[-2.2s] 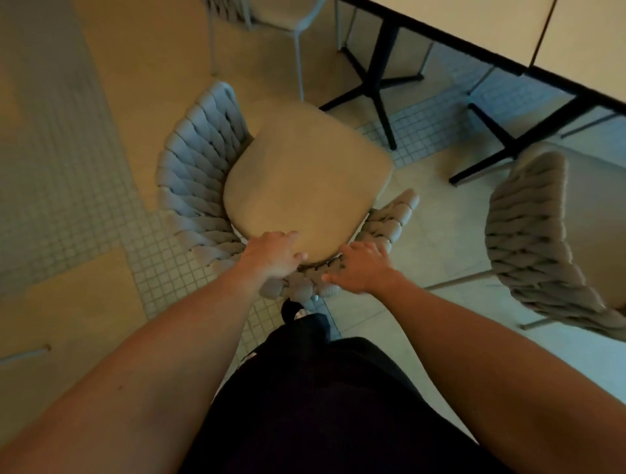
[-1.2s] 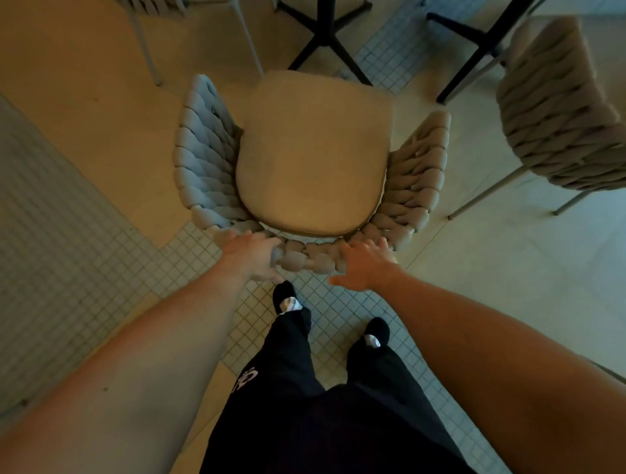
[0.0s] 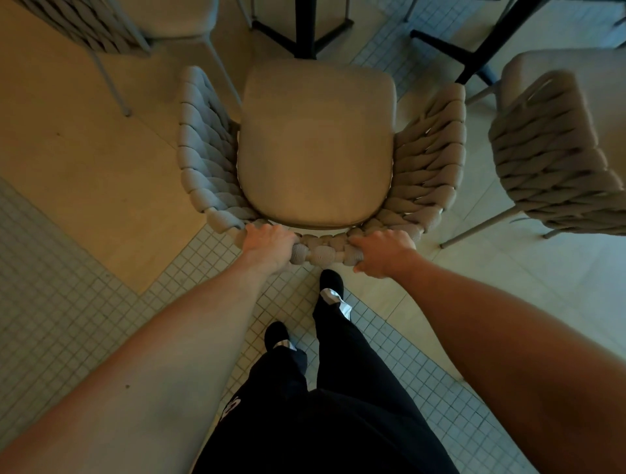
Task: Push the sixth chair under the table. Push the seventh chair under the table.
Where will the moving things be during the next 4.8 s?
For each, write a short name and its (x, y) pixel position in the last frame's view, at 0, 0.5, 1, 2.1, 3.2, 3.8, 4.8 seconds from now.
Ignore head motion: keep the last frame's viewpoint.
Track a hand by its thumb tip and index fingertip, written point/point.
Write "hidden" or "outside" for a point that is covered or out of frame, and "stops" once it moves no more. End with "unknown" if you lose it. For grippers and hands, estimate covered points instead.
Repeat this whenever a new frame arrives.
grey woven-back chair: (318, 161) (322, 140) (324, 140) outside stops
left hand: (289, 261)/(291, 251) (304, 234)/(304, 225) (312, 238)/(307, 218) (183, 195)/(174, 175) outside outside outside
right hand: (352, 266)/(352, 241) (365, 234)/(364, 211) (365, 237)/(363, 213) (230, 206)/(250, 185) outside outside outside

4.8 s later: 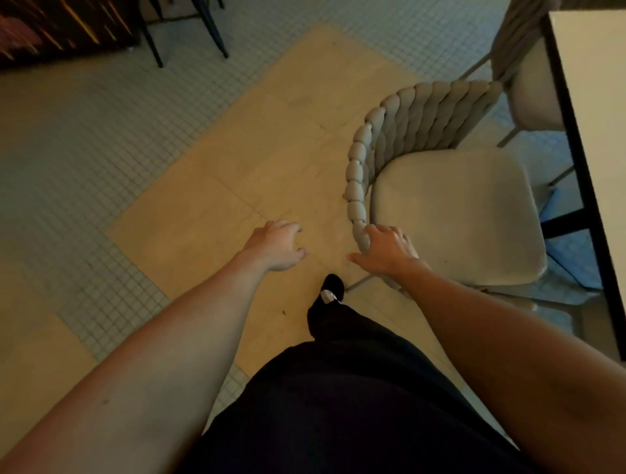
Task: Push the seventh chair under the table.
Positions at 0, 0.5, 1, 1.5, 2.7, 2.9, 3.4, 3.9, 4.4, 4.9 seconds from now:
grey woven-back chair: (440, 200) (440, 200) (440, 200) (433, 213) (443, 226) (442, 227) (444, 228) (466, 237) stops
left hand: (309, 247)/(299, 225) (329, 182)/(327, 164) (336, 161)/(356, 149) (351, 171)/(366, 168) (364, 185)/(377, 182) (362, 183)/(376, 181) (363, 182)/(382, 176) (362, 152)/(379, 143) (354, 77)/(366, 68) (358, 11)/(366, 5)
right hand: (346, 255)/(365, 232) (353, 202)/(379, 197) (342, 199)/(368, 210) (347, 205)/(365, 219) (363, 220)/(377, 233) (362, 217)/(374, 231) (356, 213)/(381, 225) (360, 179)/(387, 189) (356, 105)/(384, 112) (368, 35)/(395, 42)

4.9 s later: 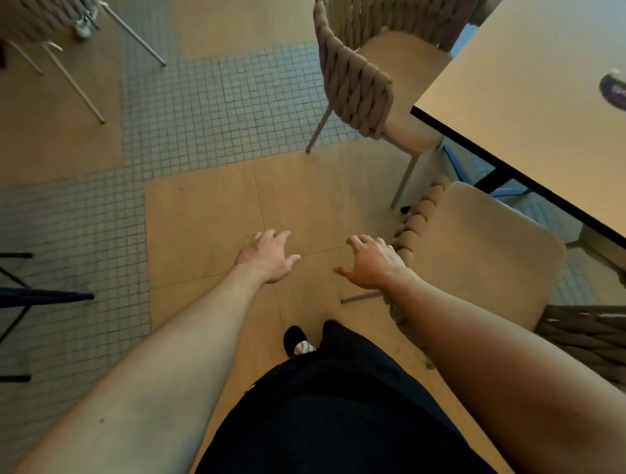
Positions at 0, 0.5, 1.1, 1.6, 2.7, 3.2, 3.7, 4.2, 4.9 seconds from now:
grey woven-back chair: (386, 68) (386, 68) (386, 68) (386, 68) (386, 68) (386, 68) (386, 68) (385, 54) (397, 69)
left hand: (298, 252)/(287, 230) (285, 166)/(275, 147) (264, 81)/(256, 67) (233, 24)/(230, 9) outside outside outside outside outside
right hand: (333, 266)/(349, 239) (319, 183)/(332, 164) (293, 102)/(308, 91) (256, 33)/(276, 30) outside outside outside/(335, 1) outside outside/(340, 5)

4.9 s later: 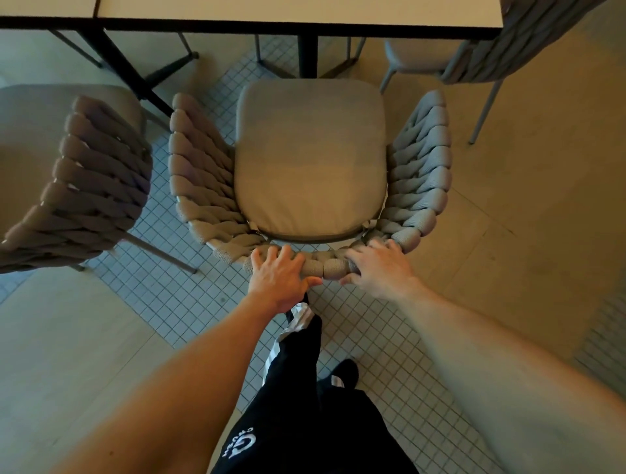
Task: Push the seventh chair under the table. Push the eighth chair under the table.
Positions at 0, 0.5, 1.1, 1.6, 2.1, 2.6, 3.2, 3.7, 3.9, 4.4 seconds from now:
left hand: (320, 275)/(299, 261) (321, 276)/(296, 258) (294, 274)/(276, 254) (225, 306)/(211, 281) (42, 356)/(32, 329) outside outside outside outside outside
right hand: (338, 276)/(345, 255) (336, 279)/(347, 255) (321, 286)/(335, 255) (260, 307)/(268, 270) (89, 343)/(94, 291) outside outside outside outside outside

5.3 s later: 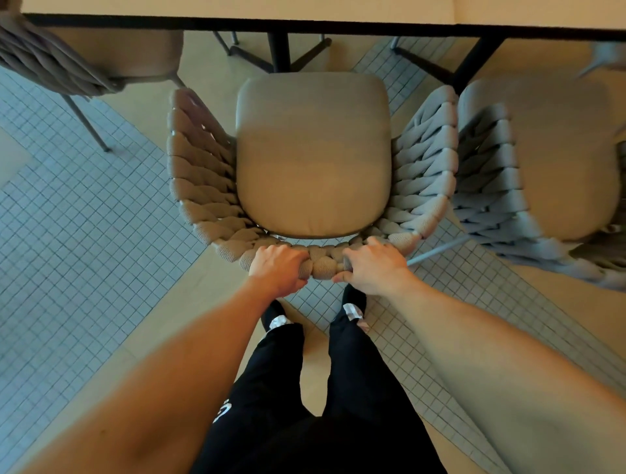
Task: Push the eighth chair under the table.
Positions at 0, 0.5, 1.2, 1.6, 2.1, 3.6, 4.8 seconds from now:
grey woven-back chair: (313, 171) (327, 153) (327, 154) (326, 152) outside stops
left hand: (307, 275)/(306, 258) (324, 254)/(323, 235) (325, 257)/(324, 234) (322, 258)/(320, 229) (330, 240)/(314, 223) outside outside
right hand: (332, 275)/(350, 259) (350, 250)/(363, 234) (351, 249)/(364, 235) (346, 249)/(360, 235) (348, 244)/(361, 223) outside outside

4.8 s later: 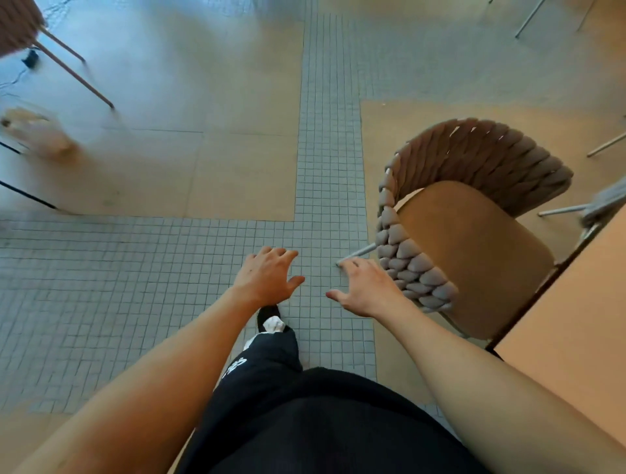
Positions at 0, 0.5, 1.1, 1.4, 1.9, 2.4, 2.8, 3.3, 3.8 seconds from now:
grey woven-back chair: (465, 225) (465, 225) (465, 225) (465, 225) (465, 225) (465, 225) (465, 225) (451, 220) (451, 222)
left hand: (304, 274)/(295, 247) (282, 191)/(282, 175) (355, 119)/(356, 113) (396, 114)/(403, 108) (425, 115)/(444, 118) (417, 120)/(437, 132) (412, 132)/(427, 145) (410, 139)/(424, 151) (411, 139)/(419, 143)
right hand: (326, 289)/(341, 261) (306, 199)/(327, 190) (371, 142)/(391, 139) (400, 135)/(417, 141) (414, 126)/(431, 149) (408, 127)/(416, 155) (404, 135)/(407, 156) (408, 139)/(407, 162) (406, 145)/(406, 167)

